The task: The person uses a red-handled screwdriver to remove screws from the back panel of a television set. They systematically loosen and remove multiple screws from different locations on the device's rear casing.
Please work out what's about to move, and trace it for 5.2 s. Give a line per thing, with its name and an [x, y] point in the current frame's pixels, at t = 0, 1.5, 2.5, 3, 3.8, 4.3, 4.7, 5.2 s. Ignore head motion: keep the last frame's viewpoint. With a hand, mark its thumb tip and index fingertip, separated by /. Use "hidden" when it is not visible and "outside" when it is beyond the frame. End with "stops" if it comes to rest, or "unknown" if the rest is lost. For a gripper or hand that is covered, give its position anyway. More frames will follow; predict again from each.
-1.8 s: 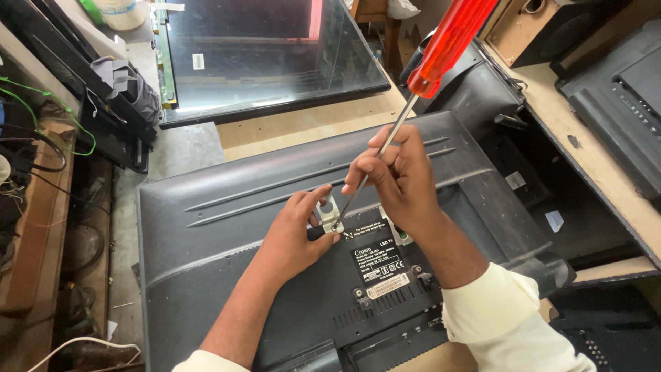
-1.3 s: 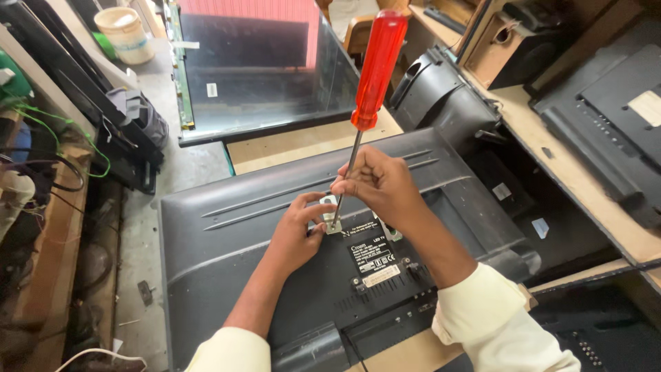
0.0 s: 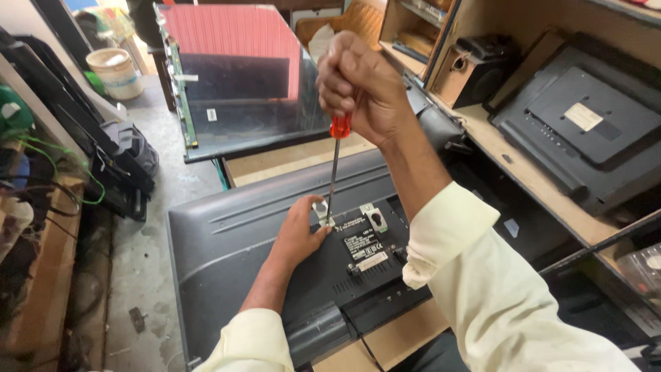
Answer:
red-handled screwdriver: [339, 138] [395, 114] [408, 114] [408, 112] [403, 118] [404, 119] [410, 120] [405, 116]
left hand: [329, 228]/[320, 198] [329, 215]/[339, 191] [374, 198]/[371, 195] [371, 218]/[364, 200] [361, 203]/[354, 185] [371, 214]/[371, 192] [374, 212]/[366, 195] [374, 212]/[364, 195]
right hand: [342, 53]/[333, 68] [410, 49]/[423, 23] [403, 71]/[411, 19] [415, 61]/[422, 17] [404, 77]/[413, 29] [406, 86]/[410, 36] [402, 79]/[420, 35] [398, 86]/[418, 29]

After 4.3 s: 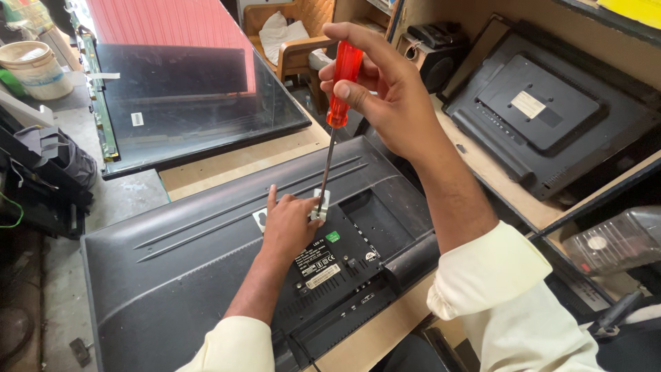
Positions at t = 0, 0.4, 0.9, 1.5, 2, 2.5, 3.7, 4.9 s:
red-handled screwdriver: [335, 129] [345, 128] [339, 124] [339, 121] [336, 184] [403, 280] [434, 328] [485, 344]
left hand: [321, 224]/[320, 200] [324, 222]/[315, 204] [324, 221]/[313, 204] [322, 221]/[313, 211] outside outside outside outside/[94, 368]
right hand: [333, 91]/[331, 33] [332, 82]/[347, 31] [328, 90]/[343, 24] [341, 96]/[358, 49] [277, 255]/[284, 219] outside/[264, 357] [465, 307]/[486, 266] [512, 316]/[503, 286]

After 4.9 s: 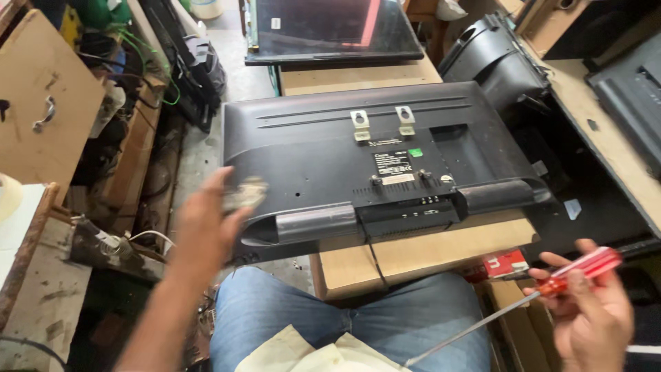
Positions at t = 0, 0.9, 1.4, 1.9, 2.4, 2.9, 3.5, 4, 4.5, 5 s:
red-handled screwdriver: [538, 292] [587, 283] [593, 315] [537, 304] [467, 259] [233, 107] [175, 151] [196, 139] [224, 153] [214, 146]
small oblong metal speaker: [244, 195] [349, 178] [337, 179] stops
left hand: [249, 213]/[226, 170] [338, 177]/[352, 169] [337, 171]/[341, 165] [320, 328]/[330, 318] [270, 307]/[278, 299] [218, 237]/[215, 222] [230, 215]/[223, 202] [234, 239]/[241, 256] [235, 238]/[239, 259] [227, 235]/[227, 246]
right hand: [580, 272]/[582, 247] [546, 298]/[540, 288] [535, 317]/[537, 305] [474, 308]/[482, 309] [408, 270]/[415, 267] [210, 162]/[211, 156] [188, 178]/[170, 171] [179, 165]/[175, 164] [209, 180]/[213, 175] [203, 169]/[206, 163]

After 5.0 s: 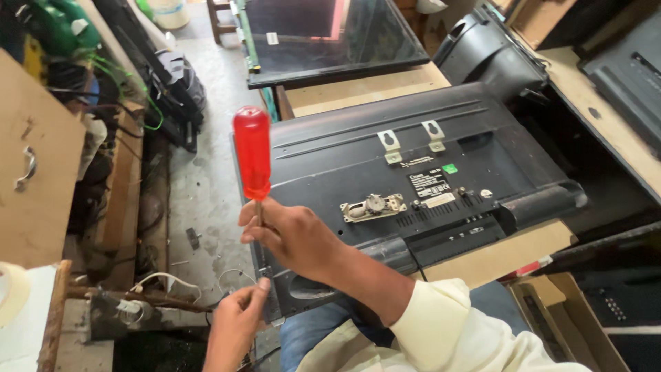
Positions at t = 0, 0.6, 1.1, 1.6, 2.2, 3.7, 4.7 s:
red-handled screwdriver: [257, 199] outside outside outside outside [562, 184] [616, 205]
left hand: [263, 281]/[262, 290] [369, 217]/[373, 205] [377, 224]/[384, 214] [474, 336]/[477, 319] [491, 300]/[484, 285] [528, 225]/[527, 218] [525, 231]/[534, 233]
right hand: [250, 228]/[250, 220] [616, 257]/[628, 252] [644, 290]/[655, 276] outside [639, 268]/[644, 266] [541, 197]/[565, 195] [579, 212]/[600, 188]

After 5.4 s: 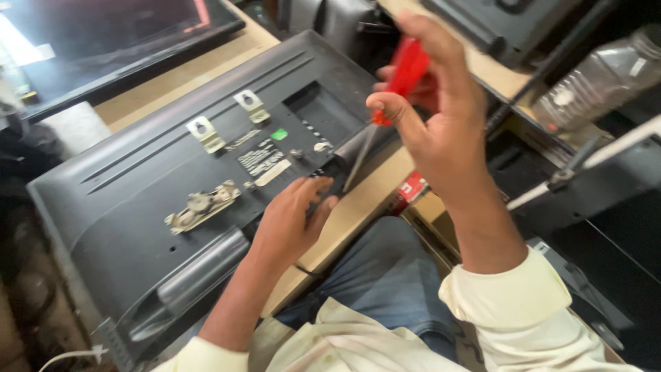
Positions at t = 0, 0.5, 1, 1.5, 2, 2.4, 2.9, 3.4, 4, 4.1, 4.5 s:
red-handled screwdriver: [377, 124] [371, 125] [370, 123] [360, 117] [660, 212] outside outside outside outside outside [460, 17]
left hand: [330, 205]/[327, 186] [175, 223]/[177, 210] [192, 220]/[193, 211] [188, 216]/[185, 209] [307, 253]/[317, 241] [371, 256]/[372, 250] [406, 239]/[411, 234] [434, 240]/[435, 239] [430, 128]/[428, 119] [427, 118]/[423, 111] [422, 113]/[420, 105]
right hand: [372, 101]/[410, 25] [365, 93]/[411, 13] [383, 89]/[410, 20] [372, 87]/[410, 6] outside outside outside outside [481, 26]/[479, 9] [472, 21]/[471, 5] [456, 38]/[455, 20]

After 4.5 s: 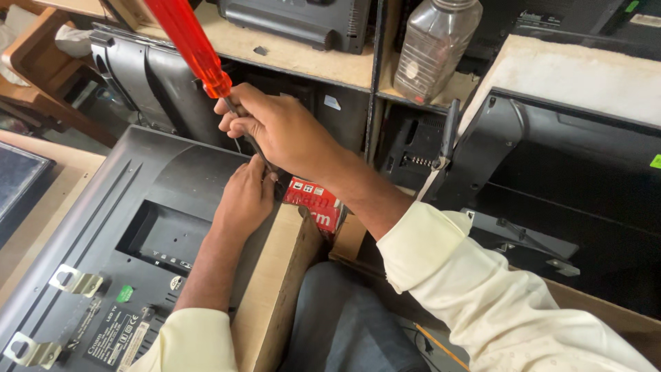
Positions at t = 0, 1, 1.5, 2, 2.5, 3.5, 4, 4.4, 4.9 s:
red-handled screwdriver: [224, 96] [240, 119] [237, 117] [274, 115] [277, 105] [340, 261] [350, 295] [233, 107] [82, 34]
left hand: [273, 175]/[266, 169] [275, 174]/[269, 170] [275, 176]/[269, 169] [289, 188]/[287, 168] outside outside outside [198, 302]/[194, 275] [184, 125]/[171, 114]
right hand: [236, 118]/[221, 102] [238, 151]/[258, 136] [246, 150]/[230, 135] [261, 155]/[261, 152] [262, 150]/[259, 144] [276, 291]/[295, 264] [300, 333]/[317, 311] [205, 186]/[223, 171] [113, 74]/[96, 57]

